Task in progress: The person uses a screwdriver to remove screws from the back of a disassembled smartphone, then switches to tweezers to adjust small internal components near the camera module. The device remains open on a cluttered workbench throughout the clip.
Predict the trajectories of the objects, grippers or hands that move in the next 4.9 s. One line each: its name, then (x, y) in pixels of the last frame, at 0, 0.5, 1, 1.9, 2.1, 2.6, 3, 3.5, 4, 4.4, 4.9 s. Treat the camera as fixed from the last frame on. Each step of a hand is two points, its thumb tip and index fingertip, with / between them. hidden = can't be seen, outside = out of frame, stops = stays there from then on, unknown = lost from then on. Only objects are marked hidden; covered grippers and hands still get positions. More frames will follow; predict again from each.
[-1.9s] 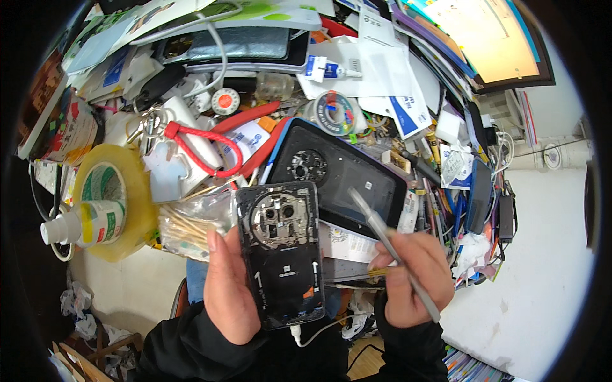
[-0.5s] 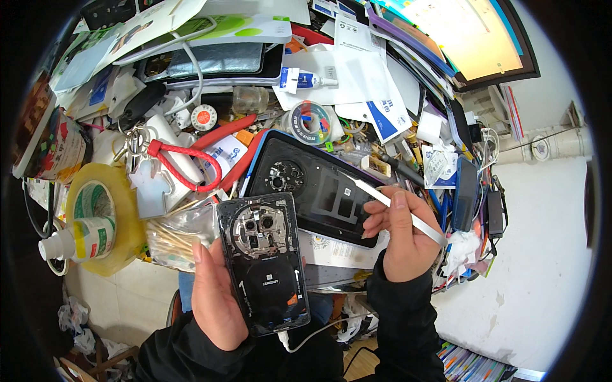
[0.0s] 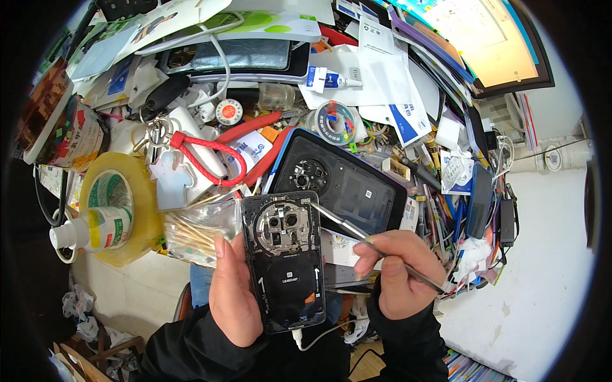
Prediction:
metal tweezers: (377, 249) (366, 253) (367, 254) (367, 256) (370, 256) (399, 229) (396, 226) (384, 245) (375, 245) stops
right hand: (377, 257)/(369, 241) (354, 264)/(354, 245) (356, 263)/(355, 246) (355, 265)/(354, 247) (359, 265)/(358, 245) (401, 224)/(391, 210) (399, 222)/(387, 210) (385, 250)/(378, 232) (364, 254)/(362, 237) stops

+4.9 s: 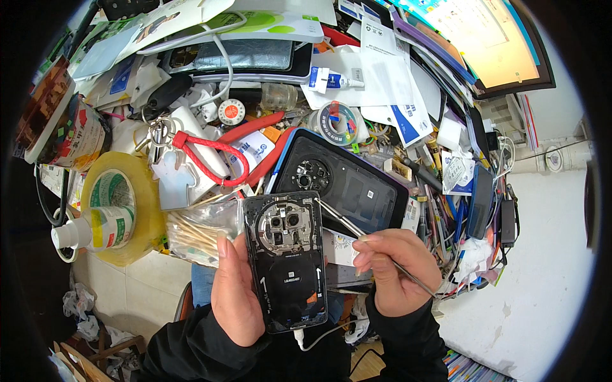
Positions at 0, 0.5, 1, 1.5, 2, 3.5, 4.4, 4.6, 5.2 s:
metal tweezers: (377, 248) (412, 211) (409, 210) (347, 296) (342, 294) (332, 285) (376, 214) (376, 215) (337, 300)
left hand: (213, 233)/(282, 217) (213, 234)/(281, 219) (214, 233)/(280, 219) (236, 234)/(291, 226) (244, 236)/(293, 226) (245, 243)/(285, 221) (241, 240)/(287, 225) (242, 241)/(289, 225) (240, 233)/(293, 223)
right hand: (365, 255)/(365, 240) (418, 205)/(404, 194) (414, 205)/(400, 194) (338, 308)/(335, 293) (332, 305)/(329, 287) (322, 302)/(318, 282) (364, 214)/(363, 195) (363, 216)/(363, 196) (326, 319)/(323, 296)

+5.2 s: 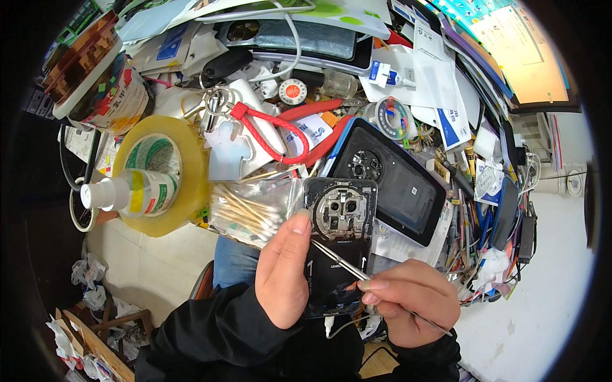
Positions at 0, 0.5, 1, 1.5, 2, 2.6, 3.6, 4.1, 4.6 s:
metal tweezers: (381, 287) (393, 267) (390, 256) (390, 257) (391, 255) (392, 256) (387, 266) (384, 276) (383, 279)
right hand: (366, 306)/(369, 282) (376, 282)/(381, 260) (374, 267)/(381, 246) (377, 268)/(381, 247) (375, 265)/(379, 243) (376, 269)/(382, 247) (366, 278)/(371, 259) (365, 291)/(372, 271) (364, 295)/(371, 274)

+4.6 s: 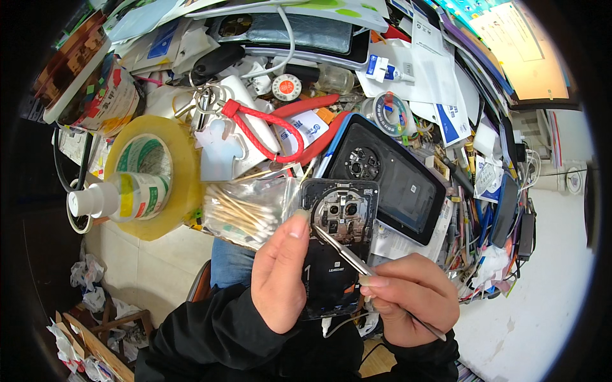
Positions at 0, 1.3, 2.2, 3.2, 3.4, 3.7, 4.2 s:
metal tweezers: (382, 282) (389, 261) (393, 263) (418, 209) (418, 209) (419, 260) (377, 303)
left hand: (295, 217)/(336, 209) (286, 215)/(336, 205) (285, 215)/(337, 205) (275, 215)/(328, 210) (275, 215)/(327, 209) (281, 215)/(333, 211) (296, 219)/(332, 211)
right hand: (362, 297)/(369, 277) (386, 273)/(380, 252) (378, 275)/(383, 254) (406, 209)/(406, 189) (405, 212)/(407, 193) (400, 275)/(405, 261) (368, 320)/(364, 312)

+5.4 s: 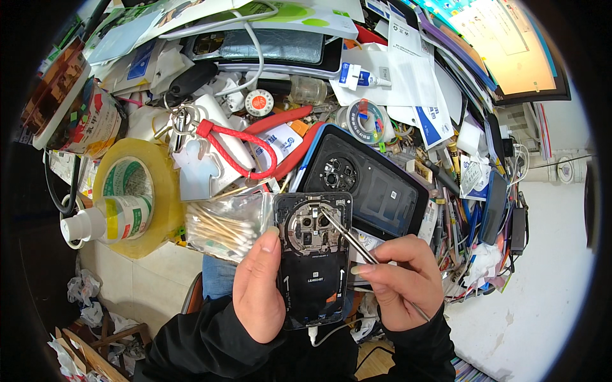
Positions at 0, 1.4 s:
opened black smartphone: (314, 262) (322, 290)
metal tweezers: (377, 265) (404, 277)
white charging cable: (325, 338) (317, 350)
left hand: (265, 231)/(312, 220) (325, 304)/(326, 266)
right hand: (365, 280)/(360, 266) (416, 282)/(402, 272)

